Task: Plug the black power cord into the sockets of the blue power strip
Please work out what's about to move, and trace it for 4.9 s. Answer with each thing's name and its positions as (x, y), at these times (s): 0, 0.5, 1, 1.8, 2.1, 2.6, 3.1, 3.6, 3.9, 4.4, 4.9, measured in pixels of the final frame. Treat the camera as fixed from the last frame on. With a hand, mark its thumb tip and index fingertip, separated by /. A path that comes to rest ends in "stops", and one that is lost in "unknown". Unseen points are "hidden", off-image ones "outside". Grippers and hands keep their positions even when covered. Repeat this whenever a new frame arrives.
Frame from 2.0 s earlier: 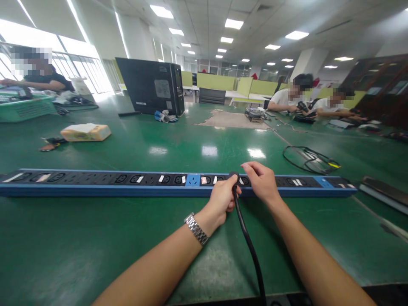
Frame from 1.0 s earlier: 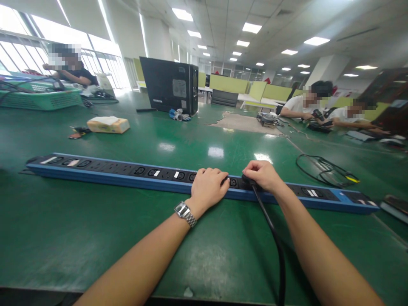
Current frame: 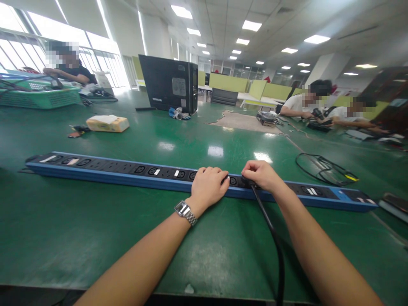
black power cord: (272, 229) (273, 228) (271, 229) (270, 230) (266, 229) (328, 234) outside (366, 244) (366, 250) (359, 261) (400, 250)
right hand: (244, 174)/(246, 177) (248, 174)/(248, 177) (246, 175)/(247, 177) (242, 176)/(244, 178) (243, 178)/(244, 177) (291, 163)/(287, 158) (357, 157)/(361, 169) (292, 178)/(297, 186) (292, 180)/(297, 184) (290, 182)/(299, 186) (326, 179)/(332, 188)

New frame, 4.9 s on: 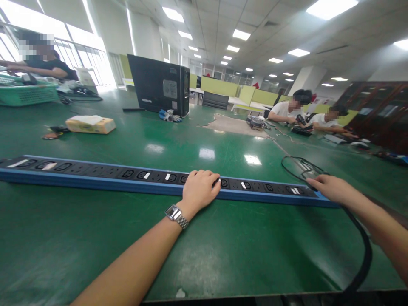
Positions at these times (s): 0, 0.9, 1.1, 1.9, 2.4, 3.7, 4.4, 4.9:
black power cord: (367, 241) (374, 246) (377, 250) (389, 262) (388, 247) (367, 243) (343, 260) (300, 231)
right hand: (308, 180)/(313, 188) (320, 178)/(323, 184) unknown

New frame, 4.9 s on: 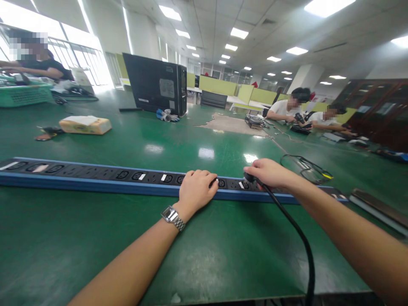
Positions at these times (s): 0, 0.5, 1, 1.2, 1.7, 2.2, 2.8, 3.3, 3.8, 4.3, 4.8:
black power cord: (298, 230) (280, 232) (274, 231) (272, 233) (266, 228) (276, 223) (206, 243) (213, 241) (195, 230) (163, 256) (170, 257)
left hand: (218, 181)/(218, 178) (217, 181)/(217, 178) (241, 201)/(236, 210) (243, 203)/(243, 212) (243, 194)/(243, 205) (246, 167)/(252, 174) (197, 174)/(196, 192) (201, 177)/(200, 195) (143, 148)/(152, 167) (147, 169)/(139, 188) (152, 172)/(147, 190)
right hand: (244, 169)/(251, 181) (233, 173)/(238, 177) (235, 172)/(238, 176) (233, 174)/(236, 177) (244, 171)/(245, 177) (244, 174)/(244, 181) stops

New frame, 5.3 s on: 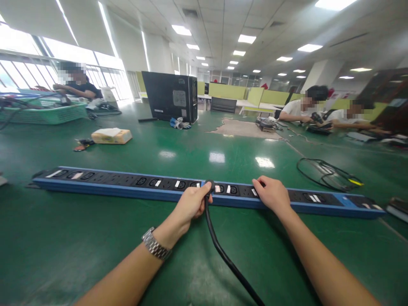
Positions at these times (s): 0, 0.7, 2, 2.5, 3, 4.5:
black power cord: (220, 250) (228, 248) (298, 238) (287, 242) (277, 246) (358, 242)
left hand: (211, 180)/(211, 200) (212, 181)/(207, 203) (221, 188)/(219, 182) stops
right hand: (255, 179)/(256, 187) (255, 180)/(257, 187) (251, 182)/(249, 183) (247, 182)/(246, 183) (248, 185)/(247, 183) (299, 187)/(296, 188)

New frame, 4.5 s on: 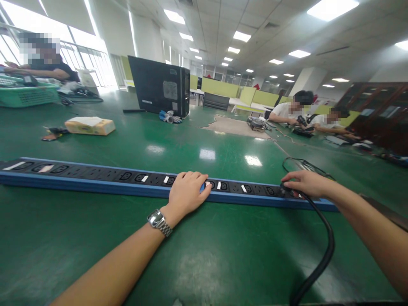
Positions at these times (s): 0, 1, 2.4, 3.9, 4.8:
black power cord: (330, 234) (389, 236) (394, 267) (387, 259) (382, 268)
right hand: (284, 185)/(281, 186) (339, 166)/(346, 181) (318, 188)/(331, 197) (312, 185)/(325, 197) (309, 184)/(318, 191)

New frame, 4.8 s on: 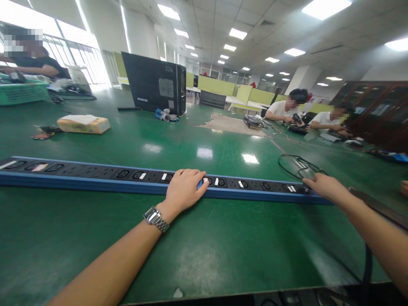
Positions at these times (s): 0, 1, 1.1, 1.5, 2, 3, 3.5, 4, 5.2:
black power cord: (368, 253) (369, 243) (371, 246) (369, 258) (364, 239) (368, 232) (328, 227) (326, 234) (281, 216)
right hand: (303, 178)/(312, 185) (303, 179)/(313, 186) (303, 180)/(311, 186) (303, 182)/(312, 187) (304, 182)/(313, 189) (319, 171)/(327, 181) (278, 178)/(284, 184) (275, 180)/(280, 184) (232, 172)/(238, 178)

